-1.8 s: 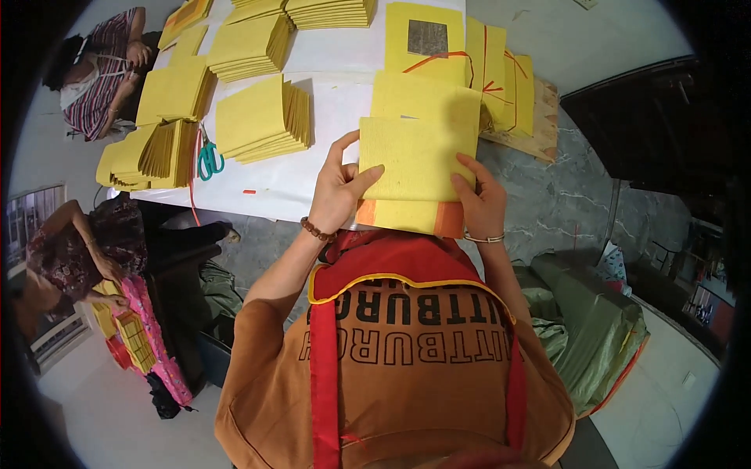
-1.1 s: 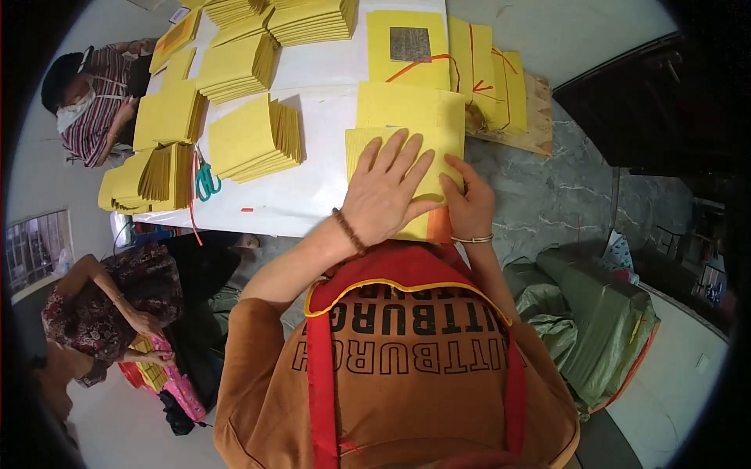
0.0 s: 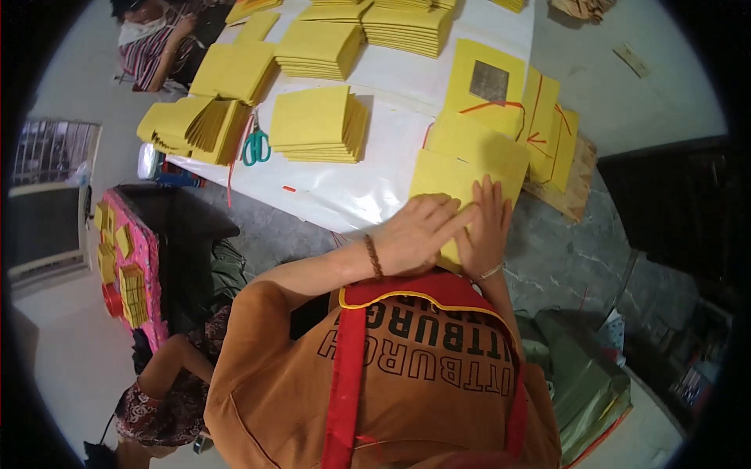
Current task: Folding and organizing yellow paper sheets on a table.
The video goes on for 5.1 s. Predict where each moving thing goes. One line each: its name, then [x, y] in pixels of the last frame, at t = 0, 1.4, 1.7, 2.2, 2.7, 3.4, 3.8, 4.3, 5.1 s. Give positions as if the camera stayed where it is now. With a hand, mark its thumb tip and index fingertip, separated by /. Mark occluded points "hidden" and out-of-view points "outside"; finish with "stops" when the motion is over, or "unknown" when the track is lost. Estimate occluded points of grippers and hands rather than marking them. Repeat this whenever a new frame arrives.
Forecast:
stack of folded yellow papers: [317, 122] [321, 132] [326, 129] [333, 134] [330, 146] [338, 136] [339, 122] [351, 129] [341, 124]
folded yellow paper sheets: [458, 193] [326, 116] hidden hidden hidden hidden hidden hidden hidden
left hand: [436, 246]/[472, 208] [325, 140]/[333, 122] [310, 126]/[293, 113] [315, 139]/[315, 122] [318, 167]/[320, 118] [317, 165]/[325, 130] [294, 140]/[305, 107] [280, 121]/[303, 102] [308, 152]/[302, 90]
right hand: [455, 221]/[476, 184] [341, 162]/[358, 139] [356, 139]/[379, 128] [357, 152]/[398, 131] [337, 173]/[388, 126] [350, 169]/[380, 137] [361, 153]/[367, 140] [380, 153]/[347, 147] [359, 160]/[373, 140]

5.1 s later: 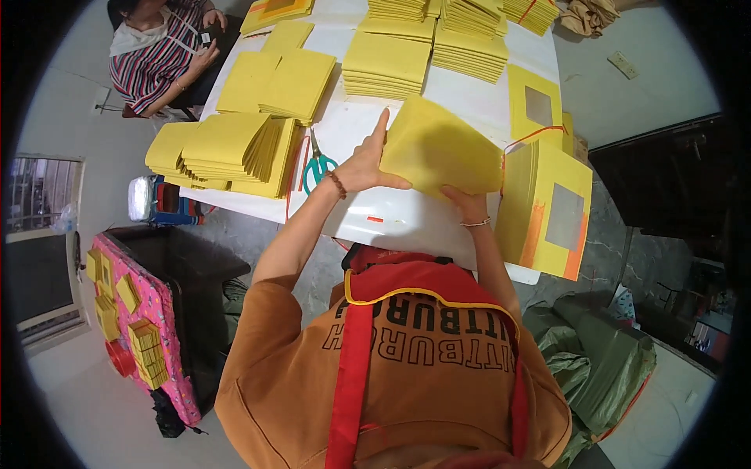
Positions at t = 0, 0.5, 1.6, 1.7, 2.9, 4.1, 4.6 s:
stack of folded yellow papers: [441, 150] [433, 150] [434, 175] [432, 172] [459, 136] [465, 135] [461, 125]
left hand: [408, 180]/[385, 111] [391, 189]/[375, 128] [415, 203]/[408, 145] [416, 206]/[411, 146] [381, 111]/[380, 91] [445, 39]/[419, 33] unknown
right hand: [446, 185]/[451, 164] [442, 179]/[446, 159] [424, 202]/[442, 155] [425, 200]/[436, 160] [493, 166]/[462, 143] [491, 169]/[457, 153] [485, 172]/[455, 159]

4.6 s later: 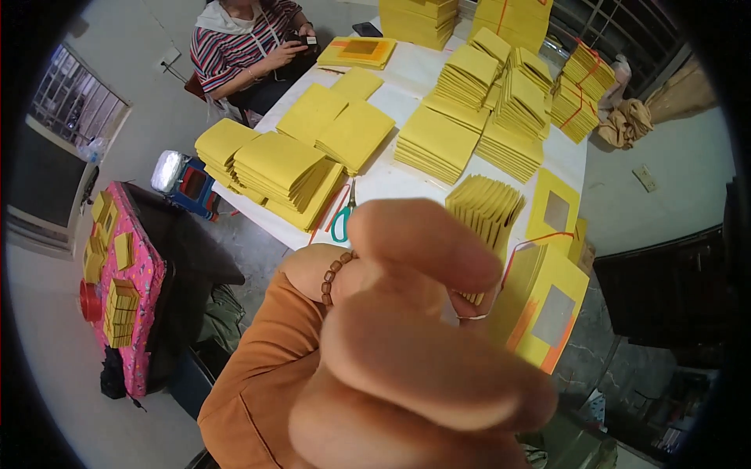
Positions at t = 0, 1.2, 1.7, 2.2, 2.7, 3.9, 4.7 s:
stack of folded yellow papers: [485, 217] [459, 228] [447, 261] [449, 254] [434, 233] [460, 278] [468, 294]
left hand: [415, 334]/[430, 321] [561, 377]/[604, 380] [415, 280]/[424, 207] [403, 237]/[418, 215] [420, 238]/[409, 195] [456, 275]/[459, 249] [451, 284]/[460, 260]
right hand: [494, 263]/[471, 245] [485, 285]/[480, 264] [453, 288]/[484, 266] [457, 280]/[462, 262] [451, 269]/[463, 250] [481, 275]/[457, 258] [479, 287]/[458, 273]

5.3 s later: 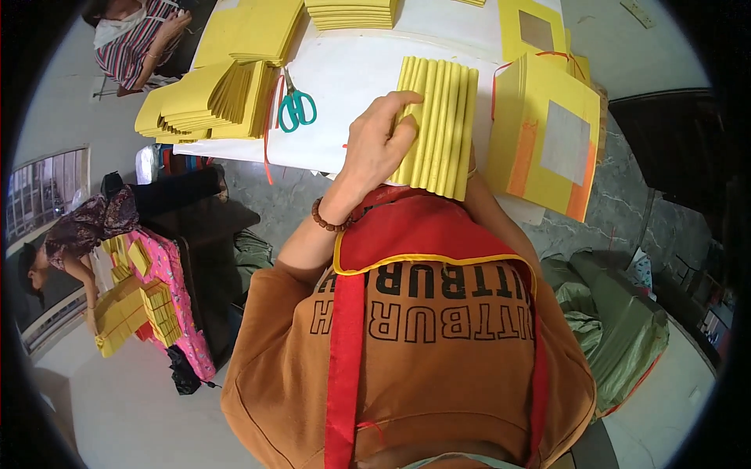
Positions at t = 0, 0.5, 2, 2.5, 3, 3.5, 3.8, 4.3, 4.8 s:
stack of folded yellow papers: [434, 127] [427, 125] [447, 14] [442, 13] [441, 12] [443, 6] stops
left hand: [415, 120]/[410, 98] [420, 123]/[404, 98] [445, 17]/[420, 24] [447, 13]/[417, 29] [446, 15]/[423, 35] outside/[434, 15] [435, 51]/[443, 62] [449, 119]/[451, 112] [466, 115]/[473, 114]
right hand: [458, 115]/[426, 105] [462, 118]/[423, 104] [600, 56]/[585, 41] [472, 14]/[481, 10] [470, 19]/[475, 9] [484, 3]/outside [570, 25]/[557, 30] unknown

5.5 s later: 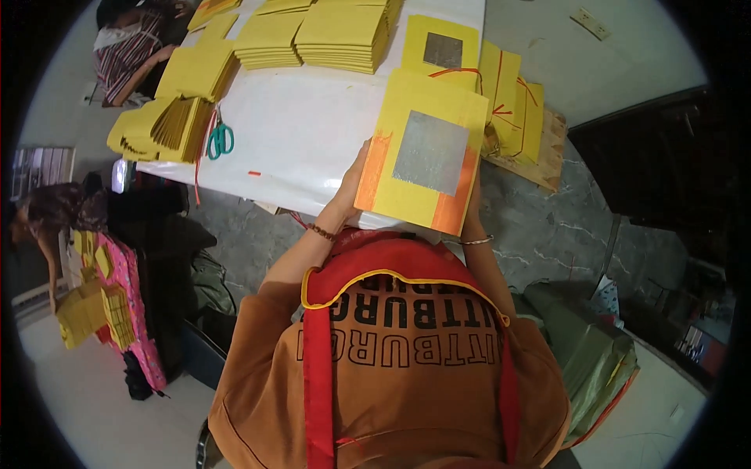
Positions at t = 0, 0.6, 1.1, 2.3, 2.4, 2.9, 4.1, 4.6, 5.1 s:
left hand: [366, 145]/[383, 142] [366, 145]/[382, 141] [349, 143]/[351, 115] [385, 219]/[400, 188] [387, 213]/[401, 187] [391, 184]/[389, 181] [388, 172]/[386, 180] [388, 176]/[397, 173] [388, 223]/[418, 196]
right hand: [477, 159]/[455, 143] [476, 159]/[454, 143] [512, 179]/[502, 150] [461, 188]/[445, 177] [471, 181]/[449, 176] [483, 175]/[451, 174] [446, 191]/[453, 168] [449, 188]/[453, 167] [468, 177]/[458, 166]

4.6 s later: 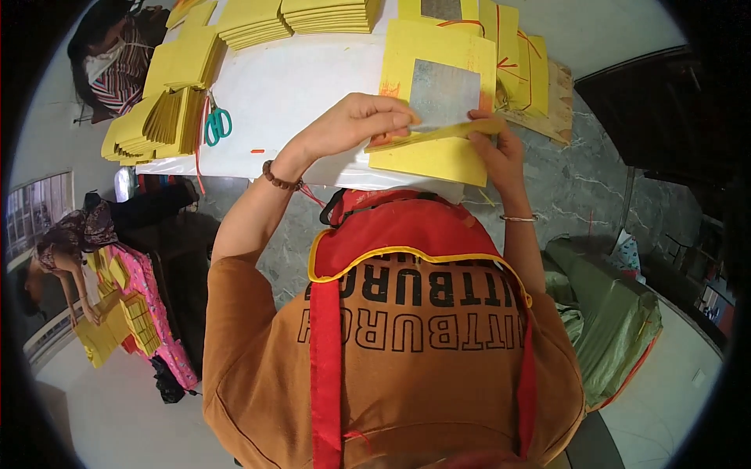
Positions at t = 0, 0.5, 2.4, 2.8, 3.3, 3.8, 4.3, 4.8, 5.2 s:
yellow paper sheets with silver foil: [439, 103] [438, 101] [438, 135] [439, 108] [437, 108] [435, 103] [436, 99] [435, 104] [434, 106]
left hand: [402, 131]/[411, 127] [408, 182]/[437, 149] [386, 146]/[391, 135] [394, 103]/[376, 112] [393, 102]/[380, 109] [386, 100]/[381, 110] [379, 79]/[366, 51] [446, 134]/[457, 103] [440, 137]/[457, 106]
right hand: [467, 140]/[469, 118] [487, 127]/[474, 117] [464, 177]/[465, 159] [471, 141]/[500, 106] [471, 134]/[476, 109] [467, 131]/[478, 105] [466, 133]/[476, 109] [466, 129]/[476, 108] [465, 138]/[477, 112]

